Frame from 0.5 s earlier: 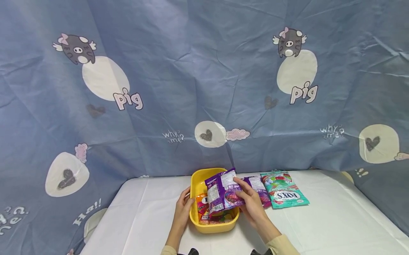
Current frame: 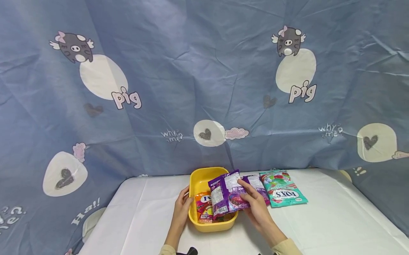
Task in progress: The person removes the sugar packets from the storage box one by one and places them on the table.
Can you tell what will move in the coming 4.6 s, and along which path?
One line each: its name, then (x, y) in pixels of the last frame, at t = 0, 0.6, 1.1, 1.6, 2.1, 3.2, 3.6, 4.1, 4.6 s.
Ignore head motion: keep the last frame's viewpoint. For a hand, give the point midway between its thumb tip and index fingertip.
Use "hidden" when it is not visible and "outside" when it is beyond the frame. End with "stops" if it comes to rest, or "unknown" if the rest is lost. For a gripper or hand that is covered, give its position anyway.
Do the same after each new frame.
purple candy packet: (228, 194) (233, 197) (235, 200) (241, 202) (249, 205) (259, 219) (261, 226) (261, 230) (261, 229)
right hand: (235, 187) (242, 191) (244, 194) (251, 197) (260, 202) (271, 218) (271, 223) (272, 227) (272, 227)

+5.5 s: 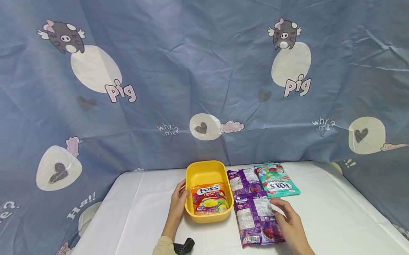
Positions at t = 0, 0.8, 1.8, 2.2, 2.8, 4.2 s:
orange Fox's Fruits candy packet: (210, 199) (210, 199) (208, 200) (208, 199) (207, 198) (204, 192)
right hand: (269, 206) (242, 193) (206, 190) (205, 190) (207, 188) (202, 185)

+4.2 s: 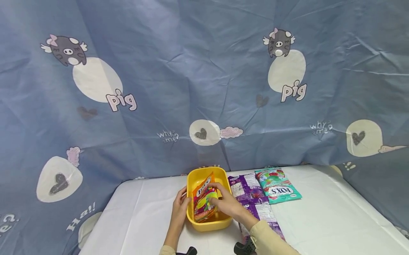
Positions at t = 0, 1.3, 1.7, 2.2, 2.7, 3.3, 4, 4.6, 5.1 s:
orange Fox's Fruits candy packet: (206, 198) (207, 197) (208, 196) (212, 193) (217, 194) (222, 194) (231, 194) (239, 193) (244, 195)
right hand: (204, 191) (209, 187) (210, 187) (217, 186) (223, 187) (229, 187) (239, 187) (249, 187) (254, 188)

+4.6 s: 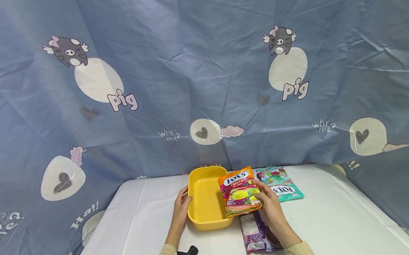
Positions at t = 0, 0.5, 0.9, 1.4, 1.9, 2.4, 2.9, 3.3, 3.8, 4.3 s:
orange Fox's Fruits candy packet: (240, 192) (245, 194) (252, 195) (261, 196) (272, 200) (282, 204) (288, 208) (294, 212) stops
right hand: (250, 186) (255, 188) (263, 190) (273, 191) (283, 193) (292, 197) (300, 203) (306, 206) (306, 209) (305, 210)

